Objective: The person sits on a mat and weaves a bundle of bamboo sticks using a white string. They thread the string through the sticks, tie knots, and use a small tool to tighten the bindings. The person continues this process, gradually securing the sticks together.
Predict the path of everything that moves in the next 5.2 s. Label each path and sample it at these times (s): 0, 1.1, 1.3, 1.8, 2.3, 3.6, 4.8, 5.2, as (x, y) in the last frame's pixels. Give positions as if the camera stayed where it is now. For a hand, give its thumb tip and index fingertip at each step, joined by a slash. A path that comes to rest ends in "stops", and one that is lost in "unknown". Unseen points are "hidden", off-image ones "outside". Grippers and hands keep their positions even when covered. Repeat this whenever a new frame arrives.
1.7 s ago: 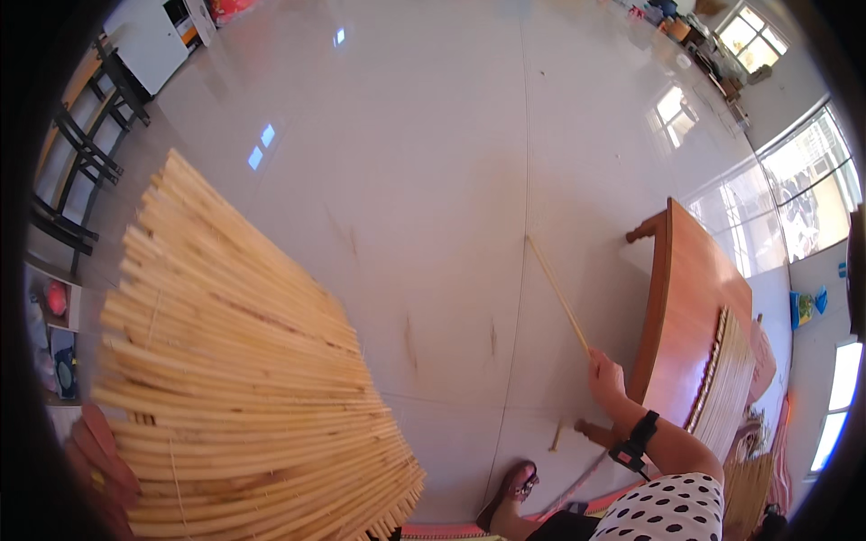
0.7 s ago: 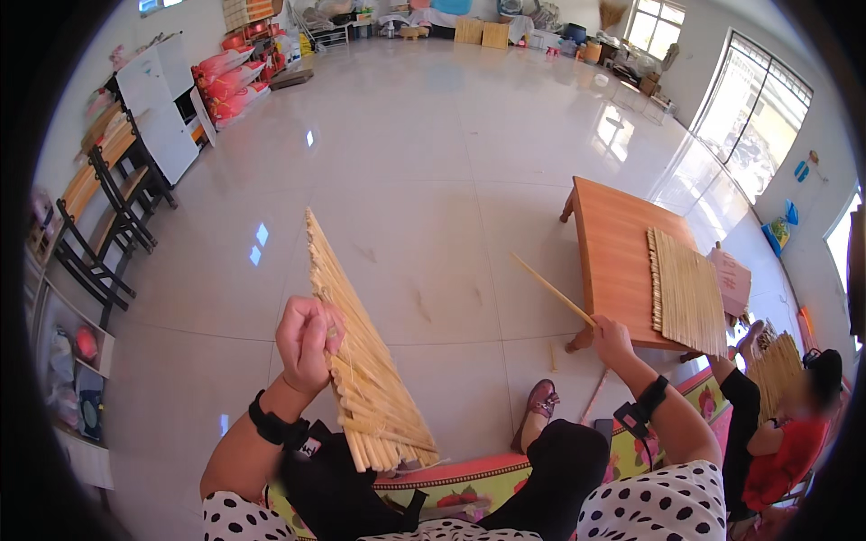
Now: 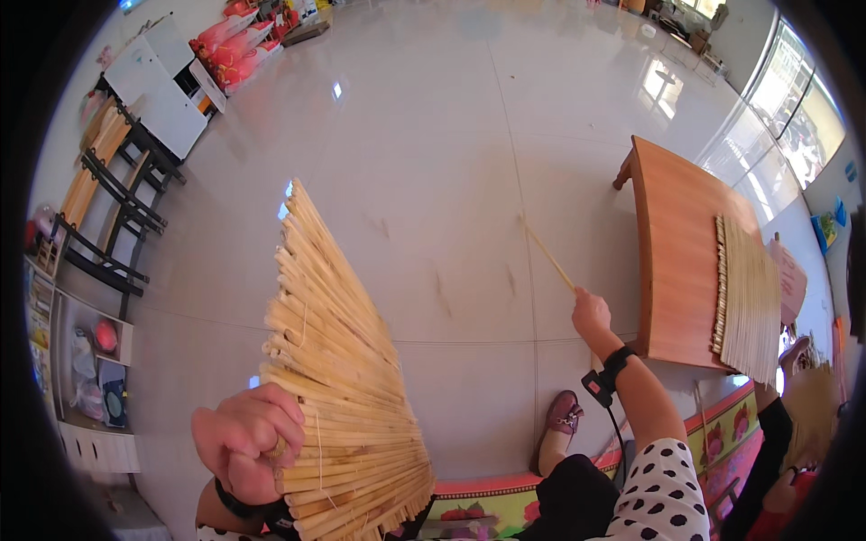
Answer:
woven bamboo stick panel: (341, 385) (411, 505) (384, 486) (368, 452) (378, 487) outside outside outside
single thin bamboo stick: (551, 257) (572, 489) (568, 490) (571, 483) (571, 483) hidden hidden hidden
white string: hidden hidden hidden hidden (552, 366) outside outside outside
left hand: (251, 434)/(243, 437) outside (314, 540)/outside outside outside outside (251, 540)/outside outside
right hand: (580, 302)/(577, 293) outside/(582, 531) (579, 499)/(583, 488) (546, 374)/(541, 363) (575, 393)/(571, 376) outside (749, 532)/(756, 462) (704, 473)/(727, 432)

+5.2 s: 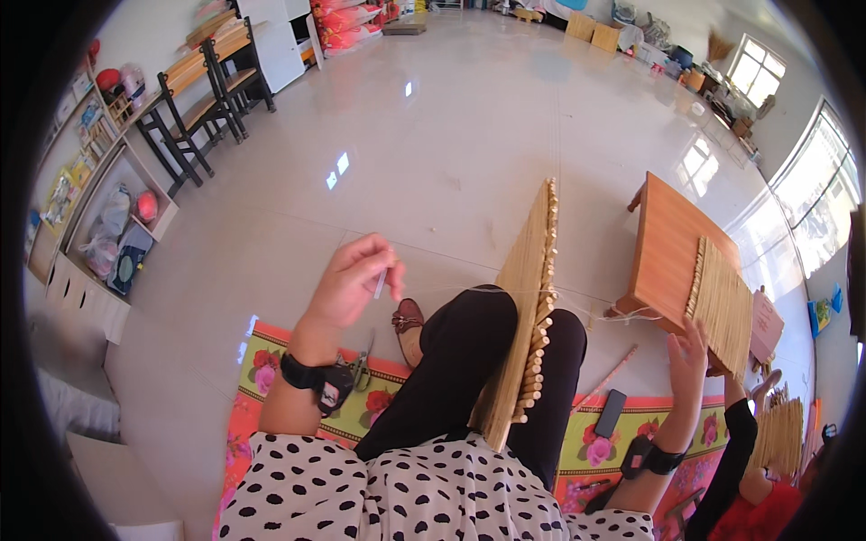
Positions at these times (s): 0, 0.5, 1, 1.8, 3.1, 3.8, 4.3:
white string: (568, 303) (550, 323) (551, 306) (531, 295) (554, 314) (519, 297) (527, 308)
left hand: (390, 254)/(392, 267) (540, 314)/(533, 318) (524, 296)/(539, 271) (468, 298)/(473, 279) (491, 309)/(491, 306) (431, 258)/(448, 288) (446, 274)/(461, 246)
right hand: (679, 335)/(691, 313) (553, 347)/(554, 330) (555, 333)/(563, 333) (626, 343)/(631, 342) (601, 334)/(602, 329) (589, 325)/(590, 323) (589, 336)/(588, 334)

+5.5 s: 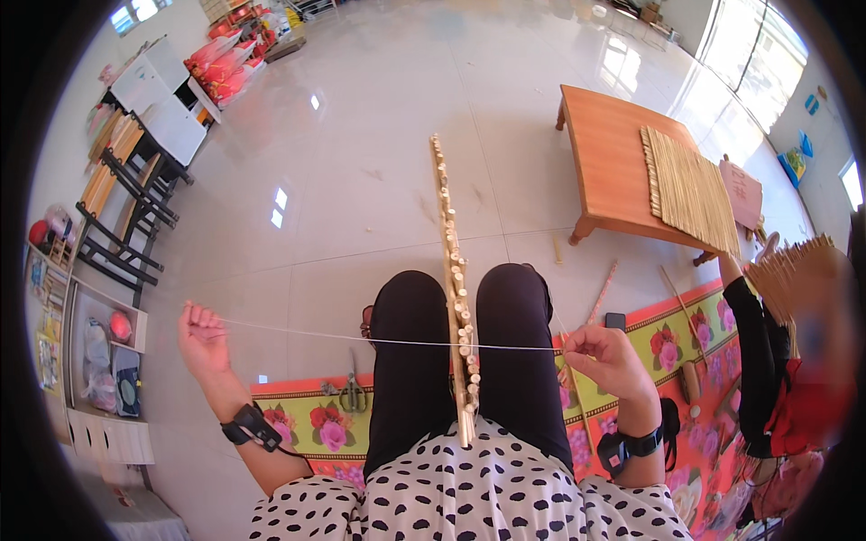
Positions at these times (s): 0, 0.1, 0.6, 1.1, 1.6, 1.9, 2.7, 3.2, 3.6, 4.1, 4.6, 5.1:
white string: (399, 342) (395, 342) (474, 351) (512, 366) (498, 357) (498, 338) (484, 340) (405, 295) (393, 354) (473, 331) (471, 339) (482, 334)
metal sewing needle: hidden hidden (534, 399) hidden hidden hidden (527, 372) hidden hidden hidden hidden hidden
left hand: (185, 305)/(187, 303) (169, 309)/(171, 309) (248, 284)/(242, 250) (504, 329)/(506, 323) (442, 304)/(439, 294) (457, 318)/(443, 313) (382, 263)/(462, 275) (289, 264)/(301, 231) (320, 319)/(321, 314) (464, 341)/(466, 283) (467, 346)/(467, 287) (476, 345)/(469, 334)
right hand: (567, 356)/(566, 354) (569, 352)/(571, 349) (544, 388)/(546, 384) (559, 387)/(562, 384) (558, 360)/(565, 356) (537, 361)/(540, 355) (526, 363)/(524, 360) (565, 315)/(566, 315) (550, 325)/(554, 319) (484, 348)/(468, 319) (476, 345)/(474, 341) (481, 334)/(490, 333)

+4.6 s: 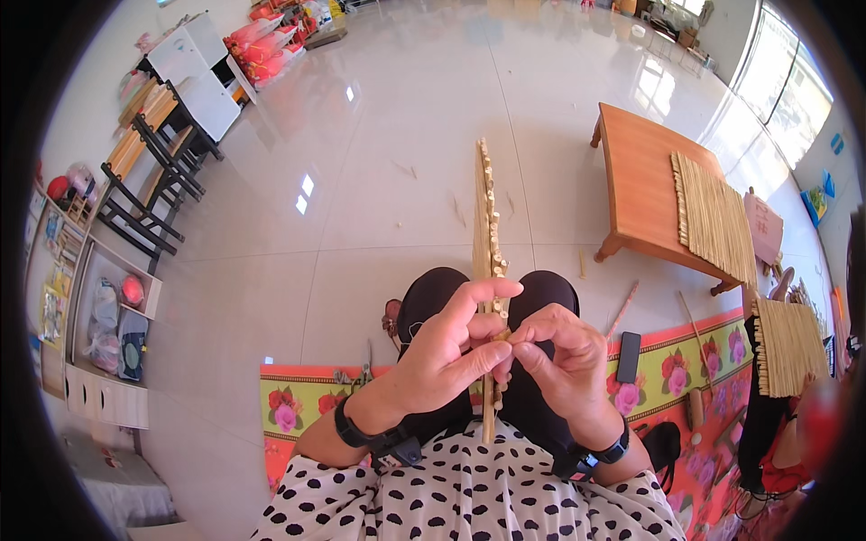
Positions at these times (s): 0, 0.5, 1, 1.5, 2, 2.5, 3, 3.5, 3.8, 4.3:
white string: (510, 338) (519, 334) (515, 332) (506, 330) (516, 325) (511, 345) (530, 308) (526, 318) (539, 311) (543, 307)
left hand: (506, 344)/(512, 288) (512, 345)/(508, 333) (498, 336)/(498, 331) (497, 332)/(499, 327) (508, 331)/(504, 326) (509, 351)/(504, 357) (436, 336)/(444, 313) (372, 317)/(375, 307) (385, 326)/(386, 323) (417, 347)/(414, 342)
right hand: (514, 345)/(513, 340) (518, 334)/(527, 335) (532, 323)/(535, 328) (498, 349)/(500, 341) (516, 341)/(521, 327) (510, 353)/(510, 339) (657, 272)/(647, 282) (738, 277)/(731, 280) (744, 299)/(739, 303) (734, 309)/(730, 313)

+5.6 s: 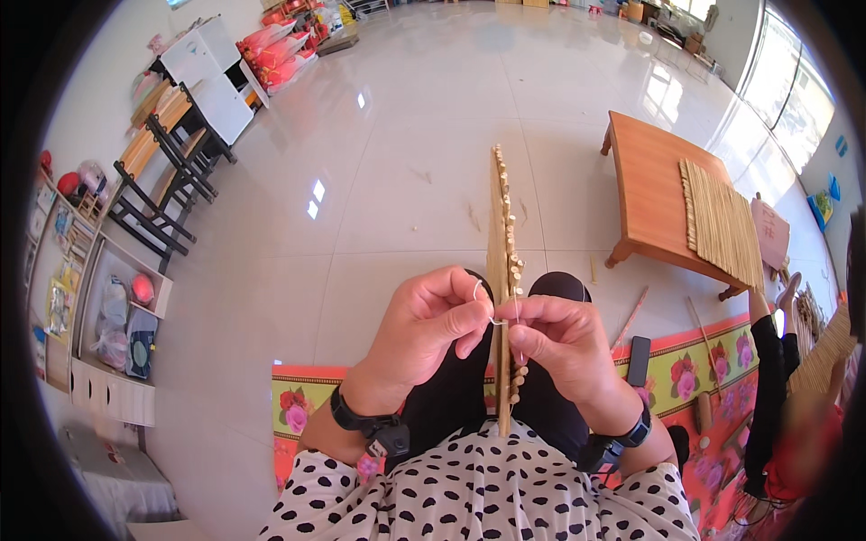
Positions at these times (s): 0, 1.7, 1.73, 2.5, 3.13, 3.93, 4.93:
white string: (495, 319) (512, 317) (511, 317) (519, 314) (510, 311) (543, 303) (528, 307)
left hand: (479, 305)/(476, 311) (503, 318)/(497, 316) (503, 318)/(496, 317) (515, 321)/(510, 321) (499, 313)/(490, 315) outside/(532, 538) (527, 309)/(523, 305)
right hand: (509, 331)/(497, 316) (505, 338)/(508, 326) (505, 338)/(508, 327) (519, 311)/(533, 310) (518, 324)/(519, 316) (538, 331)/(540, 332) (524, 318)/(531, 315)

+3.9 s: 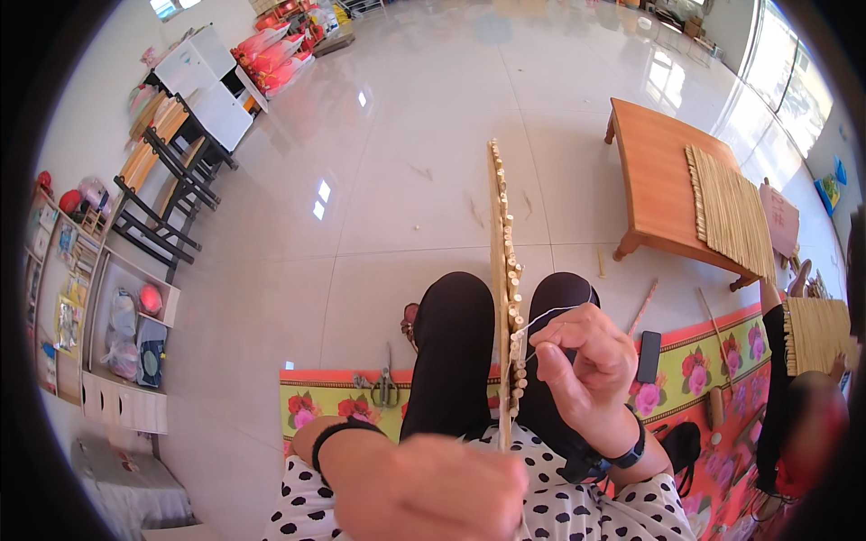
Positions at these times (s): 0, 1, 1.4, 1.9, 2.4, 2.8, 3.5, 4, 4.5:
left hand: outside (525, 319)/(519, 316) (529, 319)/(524, 316) (534, 318)/(526, 317) (529, 320)/(525, 321) (532, 320)/(523, 320) (530, 325)/(521, 323) (524, 317)/(514, 311) (526, 326)/(516, 323)
right hand: (537, 343)/(540, 344) (524, 327)/(531, 324) (527, 324)/(534, 321) (529, 323)/(537, 318) (527, 325)/(536, 318) (527, 326)/(536, 319) (524, 327)/(533, 320) (516, 329)/(524, 323) (526, 322)/(539, 312)

